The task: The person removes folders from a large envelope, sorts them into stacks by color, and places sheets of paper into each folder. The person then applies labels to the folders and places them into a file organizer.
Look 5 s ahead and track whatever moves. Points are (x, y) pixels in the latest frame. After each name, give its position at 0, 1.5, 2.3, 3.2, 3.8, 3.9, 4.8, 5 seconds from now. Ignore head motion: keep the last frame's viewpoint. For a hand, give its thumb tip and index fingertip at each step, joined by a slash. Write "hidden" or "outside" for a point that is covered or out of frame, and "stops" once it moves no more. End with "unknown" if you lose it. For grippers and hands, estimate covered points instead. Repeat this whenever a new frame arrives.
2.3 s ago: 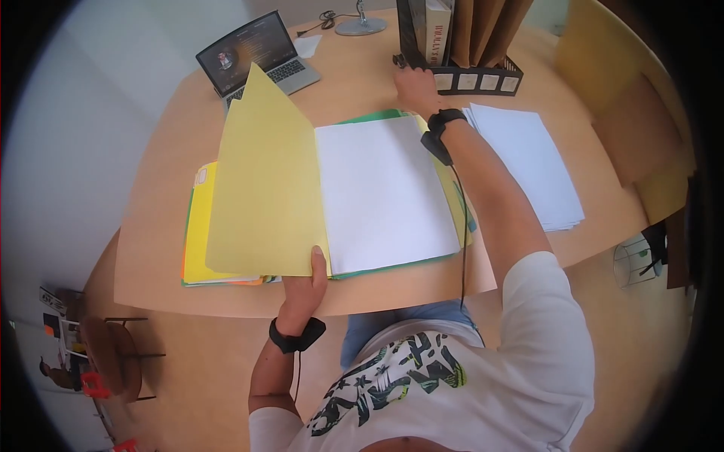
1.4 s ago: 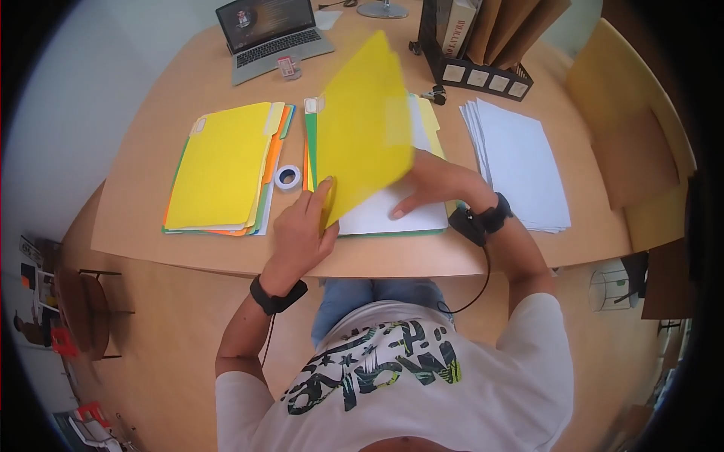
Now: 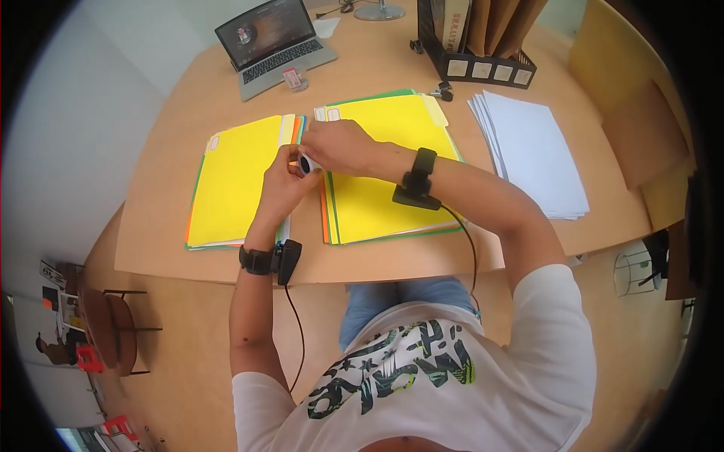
yellow folder: (390, 169) (390, 169) (394, 167) (395, 167) (396, 152) (400, 155) (403, 162) (402, 163)
white roll of labels: (308, 164) (311, 183) hidden (309, 190) stops
left hand: (319, 171)/(305, 153) (312, 195)/(313, 170) (364, 199)/(334, 163) (339, 145)/(326, 138) (339, 141)/(334, 118) (341, 144)/(338, 120) (350, 146)/(347, 122) (349, 146)/(347, 123)
right hand: (307, 152)/(315, 150) (354, 126)/(345, 123) (442, 152)/(447, 134) (440, 154)/(448, 127) (458, 107)/(457, 102) (466, 103)/(458, 99) stops

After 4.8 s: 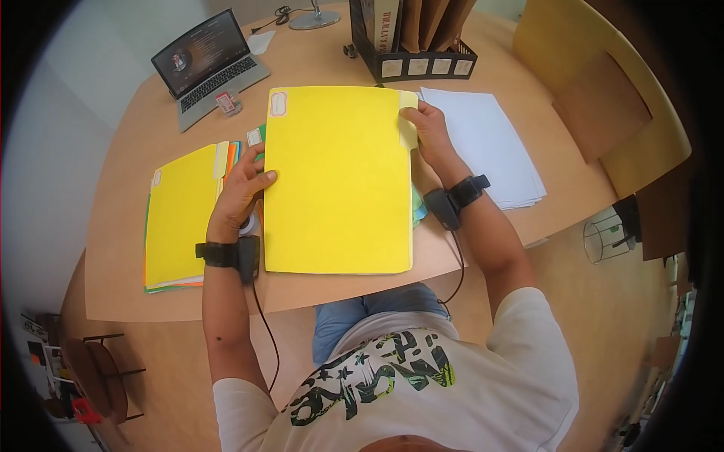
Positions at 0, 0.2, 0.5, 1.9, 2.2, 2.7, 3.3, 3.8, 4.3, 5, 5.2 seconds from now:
yellow folder: (338, 179) (337, 179) (331, 174) (188, 210) (180, 220) stops
green folder: hidden hidden hidden (330, 183) (330, 183) (338, 178) (341, 177) (337, 182) (298, 198) (258, 206) (260, 204)
white sheet of paper: hidden hidden hidden (482, 149) (482, 149) (482, 149) (484, 149) (487, 150) (461, 107) (321, 183) (322, 185)
left hand: (278, 172)/(275, 145) (278, 172)/(275, 146) (269, 165)/(269, 142) (160, 187)/(148, 178) (344, 242)/(330, 197) (350, 251)/(337, 214) (320, 241)/(329, 216) (311, 236)/(309, 217) (247, 243)/(252, 229) (248, 257)/(242, 238) (256, 253)/(246, 234)
right hand: (402, 110)/(395, 105) (399, 110)/(394, 105) (399, 105)/(394, 110) (369, 148)/(366, 144) (367, 158)/(365, 149) (464, 165)/(461, 148) (472, 212)/(471, 178) (471, 194)/(472, 181) (477, 131)/(483, 129) (304, 259)/(302, 232) (314, 283)/(291, 238)

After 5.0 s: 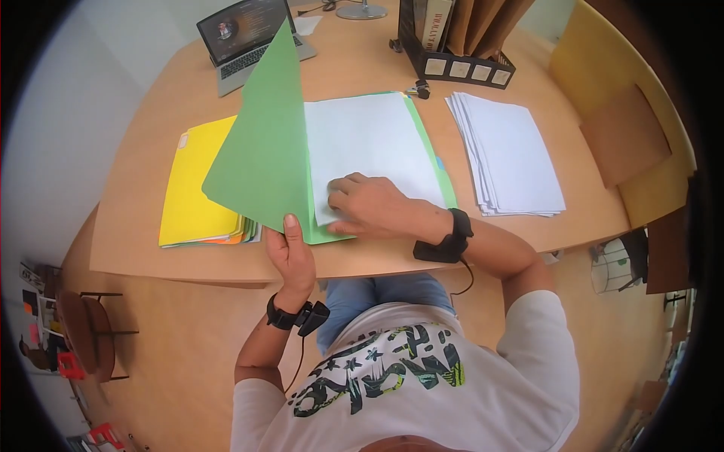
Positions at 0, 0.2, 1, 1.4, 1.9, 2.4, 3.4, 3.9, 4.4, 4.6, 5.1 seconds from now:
green folder: (305, 167) (308, 166) (339, 167) (366, 153) (327, 165) (318, 163) (366, 167) stops
white sheet of paper: (371, 156) (372, 157) (397, 168) (397, 168) (397, 168) (397, 168) hidden hidden hidden hidden hidden
white roll of labels: (280, 186) (280, 186) (280, 186) (280, 186) (280, 186) (280, 186) (280, 186) (281, 185) (303, 142) (291, 148) (280, 170)
black binder clip: (421, 88) (421, 88) (421, 88) (419, 86) (409, 65) (346, 85) (410, 91) (438, 96) stops
left hand: (285, 218)/(282, 198) (296, 214)/(287, 194) (318, 211)/(320, 201) (338, 222)/(347, 182) (311, 217)/(317, 208) (297, 221)/(302, 207) (372, 235)/(358, 195) (285, 200)/(274, 173) (309, 152)/(304, 131) (294, 155)/(288, 144) (289, 175)/(277, 159)
right hand: (339, 230)/(340, 204) (347, 256)/(330, 207) (438, 106)/(442, 109) (422, 90)/(421, 76) (407, 72)/(411, 68) (345, 77)/(345, 80) (425, 93)/(421, 81) (325, 160)/(321, 149) (302, 139)/(301, 126) (313, 115)/(312, 111) (313, 125)/(311, 114)

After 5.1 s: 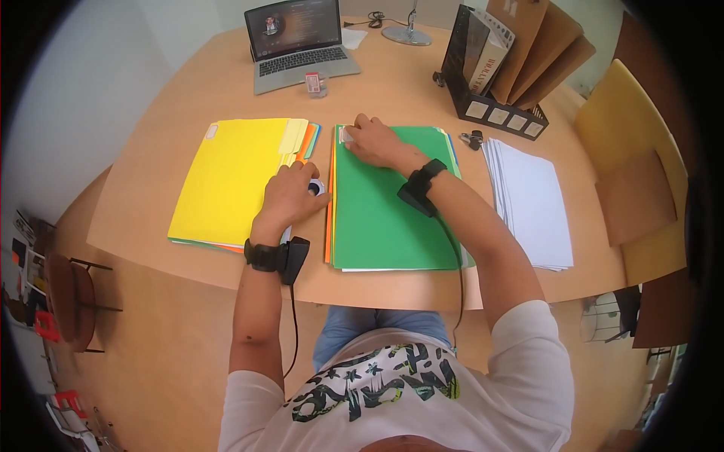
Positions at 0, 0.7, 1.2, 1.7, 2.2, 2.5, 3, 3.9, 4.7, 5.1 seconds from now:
green folder: (396, 198) (396, 198) (400, 196) (379, 162) (227, 176) (235, 177) (237, 173) (257, 175) stops
left hand: (324, 194)/(314, 176) (349, 208)/(324, 203) (351, 226)/(327, 224) (299, 181)/(297, 173) (173, 204)/(175, 198) (178, 207)/(179, 205) (181, 205)/(181, 195) (393, 234)/(392, 202) (418, 262)/(418, 226) (405, 245)/(410, 233)
right hand: (352, 146)/(351, 134) (402, 168)/(402, 155) (446, 212)/(454, 182) (463, 175)/(465, 168) (451, 195)/(455, 187) (451, 195)/(455, 186) (451, 195)/(455, 186) (453, 193)/(453, 186) (526, 268)/(531, 238) (523, 265)/(529, 240)

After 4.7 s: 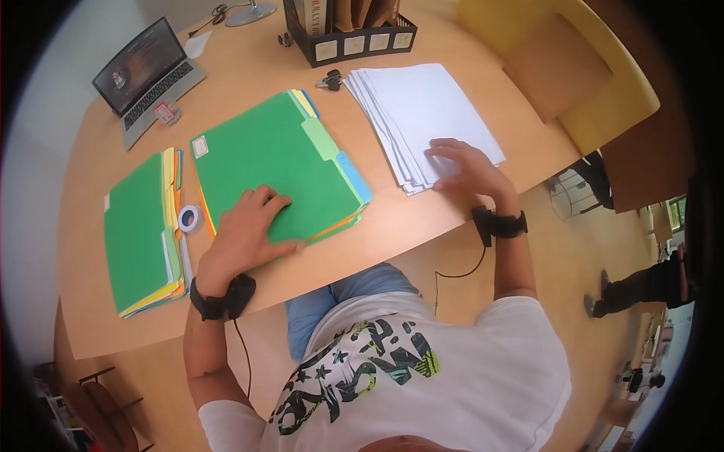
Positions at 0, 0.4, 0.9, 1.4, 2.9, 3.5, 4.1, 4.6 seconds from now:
green folder: (275, 172) (271, 177) (274, 179) (214, 200) (212, 195) stops
white sheet of paper: (427, 119) (428, 122) (430, 123) (317, 64) (261, 173) (259, 180) stops
black binder clip: (333, 80) (333, 80) (333, 80) (333, 80) (333, 80) (316, 73) (207, 94) (202, 104)
left hand: (298, 241)/(284, 205) (274, 232)/(278, 216) (257, 231)/(256, 224) (174, 267)/(177, 251) (206, 254)/(208, 244) (212, 260)/(210, 251) stops
right hand: (440, 187)/(433, 153) (435, 185)/(432, 155) (435, 175)/(430, 167) (324, 130)/(316, 119) (246, 259)/(235, 240) (324, 78)/(323, 78) (208, 80)/(207, 84) (197, 90)/(198, 94)

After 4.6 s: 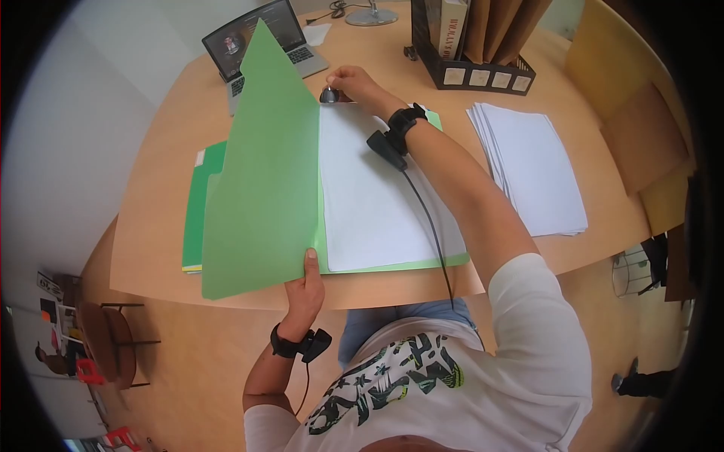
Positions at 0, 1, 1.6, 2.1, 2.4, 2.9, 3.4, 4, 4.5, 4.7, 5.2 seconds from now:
green folder: (320, 184) (346, 187) (388, 189) (386, 188) (386, 188) (386, 188) (386, 188) (386, 188) (382, 183) (381, 186) (321, 150)
black binder clip: (329, 95) hidden (446, 101) stops
left hand: (313, 253)/(306, 237) (316, 260)/(309, 230) (372, 275)/(348, 234) (299, 216)/(289, 187) (307, 206)/(297, 178) (298, 202)/(290, 181) (302, 208)/(290, 189) (321, 226)/(303, 195) (330, 247)/(313, 226) (323, 245)/(311, 228) (244, 216)/(234, 199)
right hand: (326, 79)/(325, 83) (407, 93)/(409, 87) (425, 151)/(429, 125) (339, 183)/(331, 164) (296, 184)/(293, 175) (320, 145)/(315, 142) (336, 141)/(337, 138) (403, 163)/(406, 145) (453, 236)/(460, 195) (453, 239)/(458, 198) (457, 183)/(455, 175)

